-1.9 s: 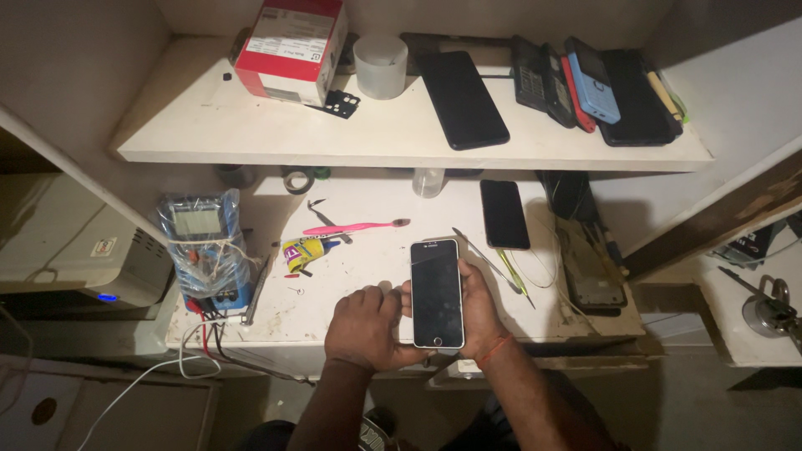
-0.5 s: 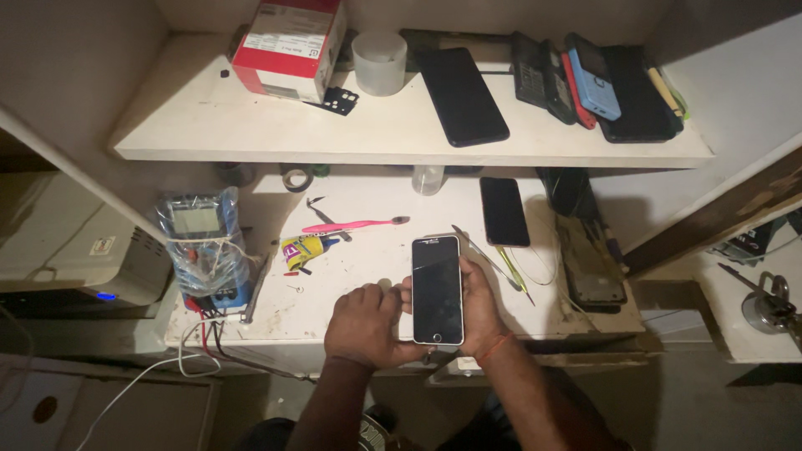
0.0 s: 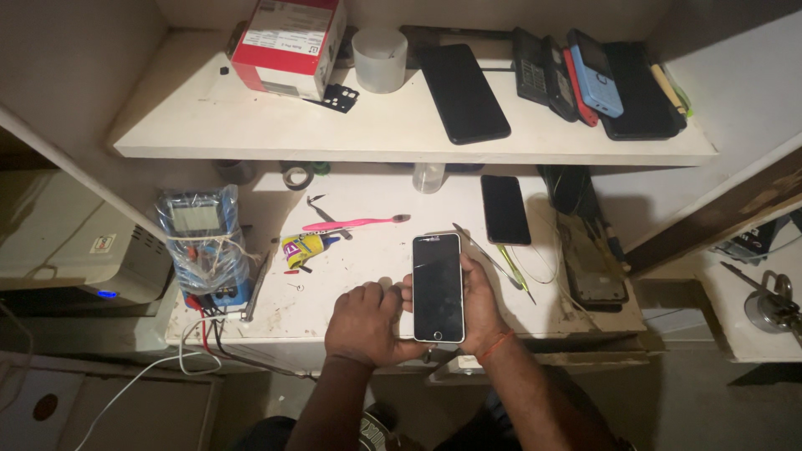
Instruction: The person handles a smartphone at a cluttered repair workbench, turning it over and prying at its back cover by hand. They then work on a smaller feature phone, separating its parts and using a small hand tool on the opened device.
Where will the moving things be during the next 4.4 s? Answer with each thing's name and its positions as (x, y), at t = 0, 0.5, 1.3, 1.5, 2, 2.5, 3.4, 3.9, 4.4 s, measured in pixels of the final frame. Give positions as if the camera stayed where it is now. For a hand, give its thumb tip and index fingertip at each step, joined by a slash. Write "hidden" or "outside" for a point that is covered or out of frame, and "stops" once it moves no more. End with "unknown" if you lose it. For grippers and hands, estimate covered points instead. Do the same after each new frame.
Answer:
white-edged smartphone: (437, 288) (437, 285) (421, 284) (426, 273) (510, 226) (484, 216) (433, 211) stops
black feature phone: (560, 80) (560, 80) (560, 80) (560, 80) (560, 80) (560, 80) (550, 82) (552, 77) (584, 62)
blue keypad phone: (595, 74) (595, 74) (595, 74) (595, 74) (595, 74) (595, 74) (572, 71) (560, 62) (544, 57)
red phone: (578, 90) (578, 90) (578, 90) (578, 90) (578, 90) (578, 90) (562, 92) (554, 70) (528, 62)
left hand: (429, 346)/(391, 297) (427, 343)/(390, 295) (424, 344)/(393, 282) (425, 332)/(392, 287) (427, 320)/(397, 288) (424, 318)/(398, 286) (421, 318)/(396, 288) stops
right hand: (466, 254)/(418, 261) (463, 251)/(417, 260) (420, 305)/(407, 275) (427, 290)/(428, 260) (507, 226)/(522, 208) (513, 207)/(515, 203) (548, 123)/(575, 83) (541, 112)/(563, 94) (601, 92)/(615, 62)

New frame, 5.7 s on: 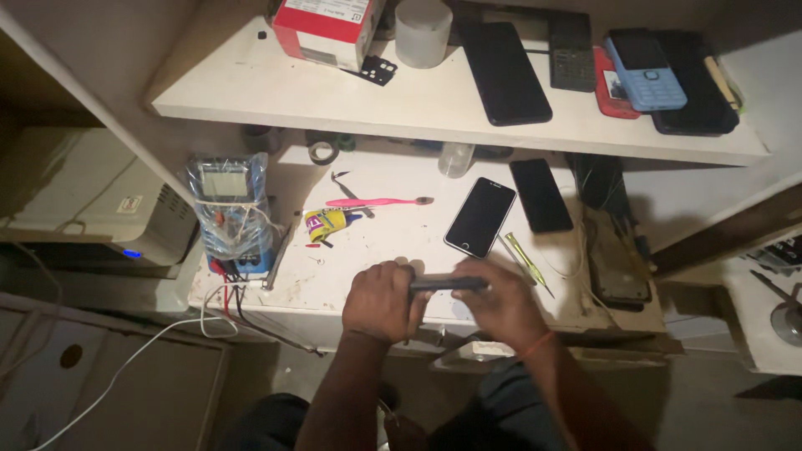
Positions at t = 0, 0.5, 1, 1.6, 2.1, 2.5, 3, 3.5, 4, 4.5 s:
black feature phone: (445, 284) (442, 275) (441, 272) (439, 260) (440, 257) (441, 256) (441, 258) (441, 254) stops
left hand: (424, 296)/(409, 274) (435, 300)/(407, 265) (430, 294)/(402, 260) (425, 281)/(416, 247) (426, 278)/(415, 247) (429, 273)/(418, 239) (431, 276)/(418, 229) (434, 272)/(413, 229) (434, 272)/(403, 228) (435, 271)/(405, 224)
right hand: (455, 295)/(457, 272) (477, 251)/(466, 250) (463, 278)/(466, 252) (457, 270)/(471, 253) (458, 265)/(472, 245) (462, 267)/(476, 250) (458, 270)/(478, 255) (455, 265)/(476, 255) (452, 249)/(468, 236) (463, 239)/(474, 233)

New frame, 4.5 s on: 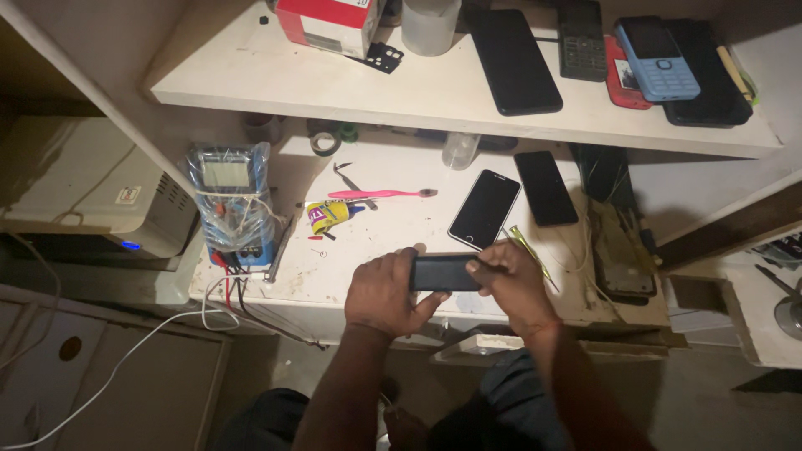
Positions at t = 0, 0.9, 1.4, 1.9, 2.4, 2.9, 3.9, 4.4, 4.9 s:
white-edged smartphone: (485, 210) (485, 210) (483, 196) (475, 179) stops
black feature phone: (442, 273) (435, 275) (431, 272) (433, 274) (429, 269) (427, 272) (432, 272) (430, 272) (424, 272)
black phone back cover: hidden (415, 226) (377, 209) stops
left hand: (441, 295)/(412, 248) (432, 294)/(402, 254) (431, 290)/(404, 251) (417, 293)/(400, 246) (408, 282)/(399, 250) (409, 288)/(404, 249) stops
right hand: (468, 263)/(478, 258) (455, 255)/(449, 229) (460, 259)/(456, 252) (446, 289)/(438, 262) (428, 300)/(430, 254) (429, 320)/(434, 256) (470, 243)/(470, 238) (439, 263)/(449, 255) (427, 269)/(431, 264)

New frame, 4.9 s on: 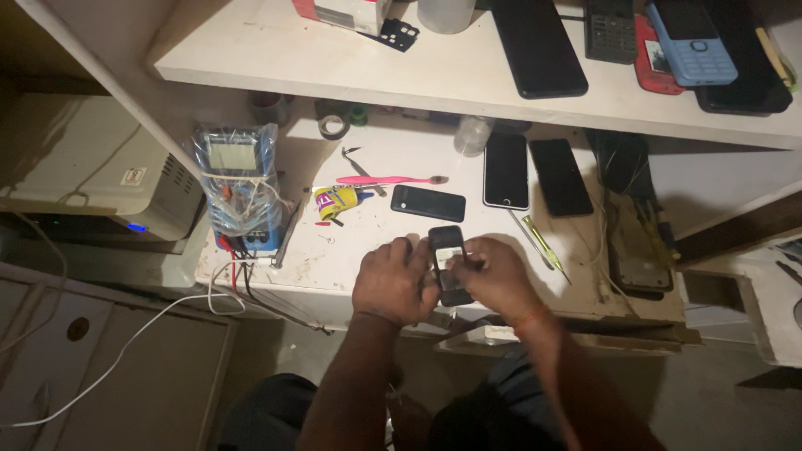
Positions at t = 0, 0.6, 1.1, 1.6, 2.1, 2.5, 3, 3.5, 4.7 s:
black feature phone: (450, 266) (449, 242) (454, 235) (450, 237) (451, 238) (454, 239) (454, 238) (447, 267) (437, 250)
left hand: (429, 282)/(424, 242) (435, 278)/(420, 228) (439, 282)/(421, 232) (438, 282)/(420, 235) (446, 286)/(424, 230) (449, 286)/(426, 229) (448, 286)/(425, 229) (435, 287)/(428, 235) (432, 270)/(410, 251)
right hand: (452, 263)/(456, 258) (456, 245)/(470, 226) (461, 242)/(475, 225) (457, 245)/(471, 227) (463, 238)/(468, 221) (465, 236)/(466, 220) (464, 236)/(464, 219) (458, 249)/(447, 243) (440, 249)/(459, 245)

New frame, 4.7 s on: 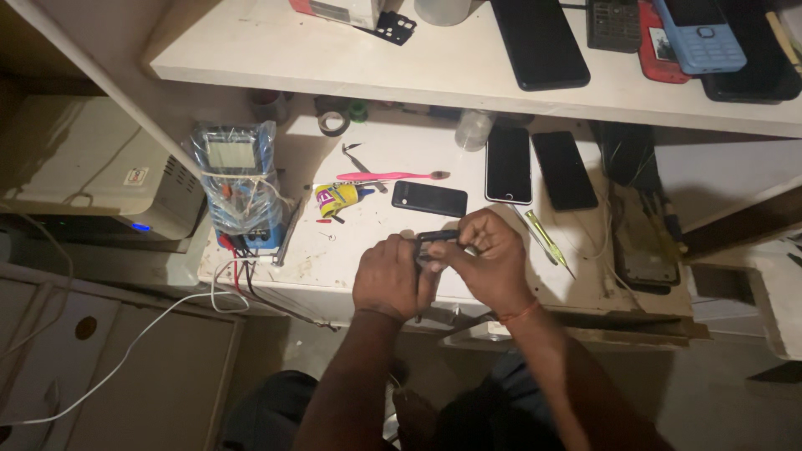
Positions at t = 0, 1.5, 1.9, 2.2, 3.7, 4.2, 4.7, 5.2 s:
right hand: (441, 245)/(460, 240) (432, 253)/(455, 241) (428, 257)/(454, 248) (429, 253)/(457, 254) (460, 244)/(481, 225) (462, 254)/(485, 234) (461, 250)/(483, 229) (463, 256)/(487, 242)

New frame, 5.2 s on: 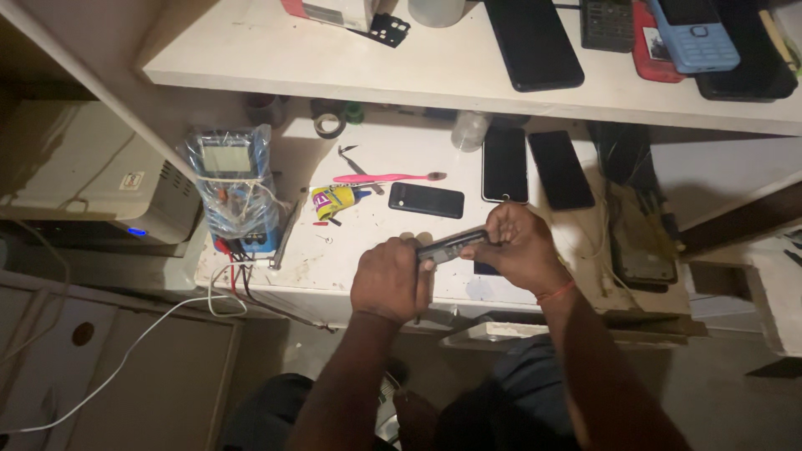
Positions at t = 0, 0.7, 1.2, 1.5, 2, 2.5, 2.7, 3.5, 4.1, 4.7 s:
black feature phone: (450, 247) (449, 249) (450, 248) (450, 246) (446, 250) (440, 252) (439, 255) (439, 249) (432, 243) (428, 243)
left hand: (428, 264)/(414, 245) (425, 261)/(411, 244) (425, 263)/(413, 246) (426, 264)/(416, 244) (425, 264)/(413, 248) (423, 263)/(409, 251) (424, 265)/(409, 251) (421, 262)/(406, 252) (412, 258)/(397, 241) (412, 253)/(394, 240)
right hand: (464, 251)/(488, 236) (461, 251)/(488, 238) (458, 252)/(488, 239) (459, 255)/(482, 236) (451, 260)/(477, 242) (452, 255)/(465, 246) (453, 259)/(466, 250) (451, 255)/(477, 239) (438, 248)/(470, 238) (437, 247)/(464, 235)

